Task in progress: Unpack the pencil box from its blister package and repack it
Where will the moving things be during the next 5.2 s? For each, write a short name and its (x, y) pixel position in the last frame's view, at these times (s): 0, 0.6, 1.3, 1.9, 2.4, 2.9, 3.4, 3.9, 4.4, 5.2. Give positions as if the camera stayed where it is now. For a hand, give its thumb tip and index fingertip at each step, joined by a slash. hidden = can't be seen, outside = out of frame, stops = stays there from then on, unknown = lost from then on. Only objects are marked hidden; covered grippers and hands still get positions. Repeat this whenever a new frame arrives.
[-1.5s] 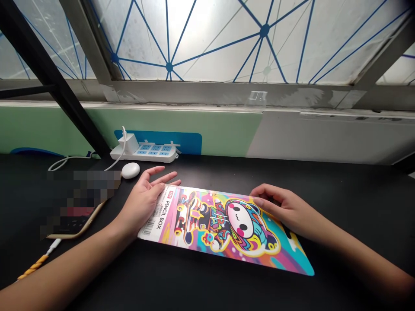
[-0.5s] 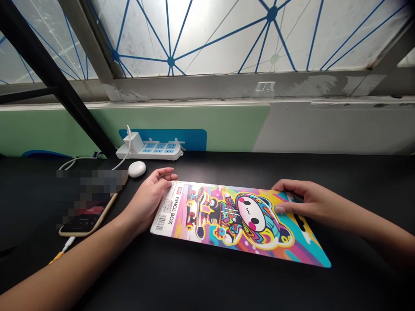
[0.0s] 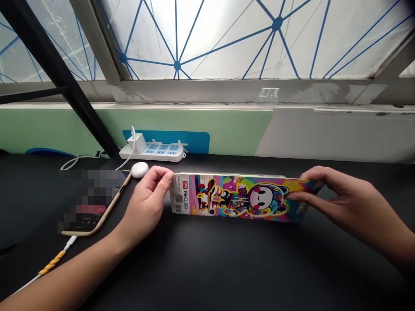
colorful printed backing card: (241, 197) (240, 199) (226, 220) (229, 220) (232, 173) (238, 185) (230, 191) (226, 191) (243, 197) (245, 197)
clear plastic blister tray: hidden (233, 188) (222, 198) (226, 198) (226, 194) (230, 194) hidden hidden hidden hidden
green cartoon pencil box: hidden (230, 187) (219, 197) (222, 197) (222, 194) (227, 194) hidden hidden hidden hidden
left hand: (172, 174)/(173, 180) (164, 169)/(168, 181) (193, 209)/(192, 180) (195, 210)/(202, 181) (189, 188)/(173, 156) (191, 193)/(172, 152) (170, 171)/(182, 182) (176, 179)/(171, 177) (185, 186)/(181, 195) (183, 185)/(181, 197)
right hand: (295, 196)/(303, 185) (287, 203)/(306, 207) (266, 229)/(277, 229) (266, 222)/(261, 179) (270, 219)/(273, 179) (308, 206)/(307, 161) (272, 215)/(258, 198) (266, 223)/(249, 198) (245, 231)/(231, 204) (191, 227)/(183, 196)

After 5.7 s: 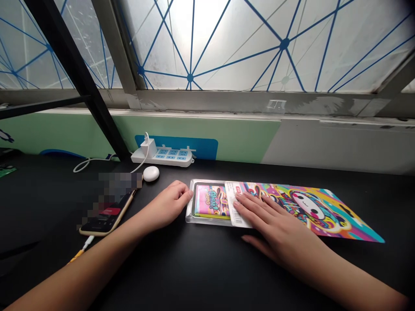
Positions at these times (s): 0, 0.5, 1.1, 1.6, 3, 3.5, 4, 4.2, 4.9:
colorful printed backing card: (295, 210) (305, 214) (307, 215) (311, 217) (337, 217) (337, 261) (317, 276) (276, 253) (258, 241)
clear plastic blister tray: (211, 204) (210, 195) (210, 198) (211, 198) (207, 194) (229, 198) (242, 197) stops
green cartoon pencil box: (213, 203) (204, 193) (207, 195) (207, 196) (199, 191) (223, 195) (233, 194) (236, 194) (237, 193)
left hand: (194, 190)/(189, 201) (171, 179)/(165, 185) (233, 209)/(229, 187) (235, 216)/(227, 187) (215, 210)/(213, 186) (224, 206)/(232, 189) (220, 199)/(221, 187) (224, 201)/(224, 187) (226, 206)/(225, 185)
right hand: (246, 230)/(231, 206) (265, 219)/(240, 203) (257, 221)/(240, 206) (263, 221)/(241, 207) (287, 217)/(260, 209) (288, 287)/(246, 259) outside/(221, 299) (225, 289)/(208, 265) (190, 259)/(186, 236)

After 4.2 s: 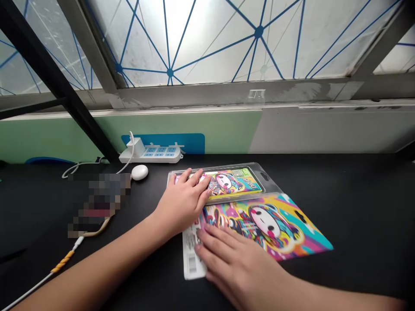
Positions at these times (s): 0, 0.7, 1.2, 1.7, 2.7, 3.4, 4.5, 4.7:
colorful printed backing card: (250, 232) (234, 223) (230, 219) (224, 217) stops
green cartoon pencil box: (220, 183) (221, 183) (220, 182) (220, 181) (217, 182) (212, 181) (226, 232) (231, 231)
left hand: (209, 191)/(210, 178) (212, 196)/(211, 176) (207, 193)/(210, 175) (195, 186)/(202, 174) (194, 184)/(203, 175) (192, 182)/(191, 159) (188, 251)/(191, 210) (187, 251)/(187, 201)
right hand: (208, 270)/(194, 251) (177, 247)/(174, 228) (177, 247)/(183, 238) (175, 268)/(175, 224) (231, 186)/(234, 174) (236, 186)/(238, 172) (266, 260)/(260, 230) (272, 260)/(263, 219)

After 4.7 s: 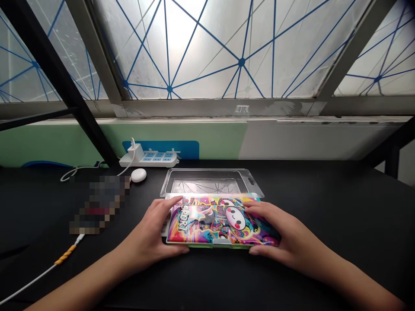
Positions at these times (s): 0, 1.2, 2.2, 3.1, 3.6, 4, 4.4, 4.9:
left hand: (181, 242)/(182, 198) (181, 222)/(175, 206) (179, 229)/(178, 203) (181, 239)/(180, 204) (175, 222)/(184, 205) (176, 226)/(181, 200) (174, 228)/(179, 200) (162, 224)/(173, 195)
right hand: (253, 246)/(246, 212) (269, 240)/(250, 207) (255, 213)/(277, 225) (209, 204)/(217, 207) (213, 203)/(217, 203) (230, 284)/(240, 295) (278, 281)/(258, 208) (271, 234)/(261, 200)

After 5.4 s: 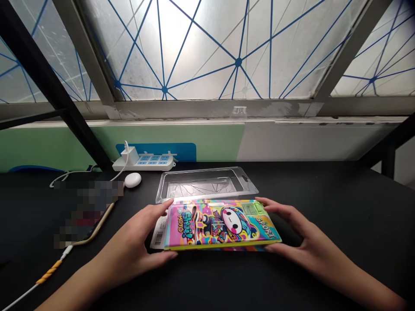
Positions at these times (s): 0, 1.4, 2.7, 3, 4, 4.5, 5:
colorful printed backing card: (213, 225) (213, 239) (268, 204) (264, 206) (274, 205) (273, 203) (283, 201)
clear plastic blister tray: (207, 184) (206, 185) (193, 191) (192, 192) (198, 200) stops
green cartoon pencil box: (219, 225) (202, 185) (190, 191) (189, 191) (195, 201) stops
left hand: (167, 246)/(170, 201) (179, 197)/(185, 181) (173, 182)/(176, 192) (193, 200)/(190, 181) (189, 205)/(192, 192) (192, 216)/(193, 191) (190, 211)/(193, 191)
right hand: (268, 242)/(265, 210) (218, 286)/(196, 225) (252, 182)/(262, 187) (236, 184)/(243, 192) (247, 182)/(261, 191) (246, 179)/(260, 190) (250, 181)/(266, 189)

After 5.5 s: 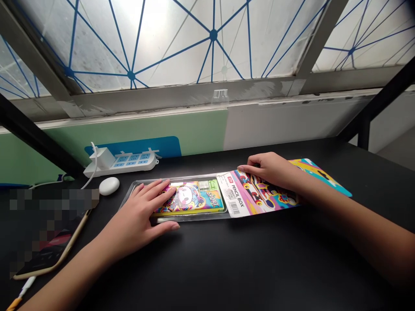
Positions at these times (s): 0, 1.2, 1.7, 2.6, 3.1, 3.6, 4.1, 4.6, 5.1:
colorful printed backing card: (282, 187) (254, 211) (199, 215) (200, 218) (204, 196) (188, 226) (196, 227) (197, 178) (192, 193)
clear plastic blister tray: (182, 199) (169, 216) hidden hidden hidden (184, 203) (190, 205) (195, 202) (193, 211)
green cartoon pencil box: (178, 197) (168, 215) hidden hidden hidden (183, 203) (189, 204) (194, 203) (193, 211)
left hand: (176, 224)/(176, 188) (116, 177)/(143, 177) (111, 175)/(138, 177) (149, 188)/(141, 171) (137, 179)/(144, 179) (158, 199)/(159, 191) (170, 223)/(172, 192) (171, 224)/(173, 185) (164, 216)/(166, 212)
right hand: (238, 167)/(253, 175) (222, 202)/(222, 180) (150, 209)/(162, 186) (217, 196)/(219, 192) (228, 188)/(237, 180) (219, 209)/(219, 218) (217, 220)/(219, 218) (223, 204)/(222, 174) (222, 205)/(213, 198)

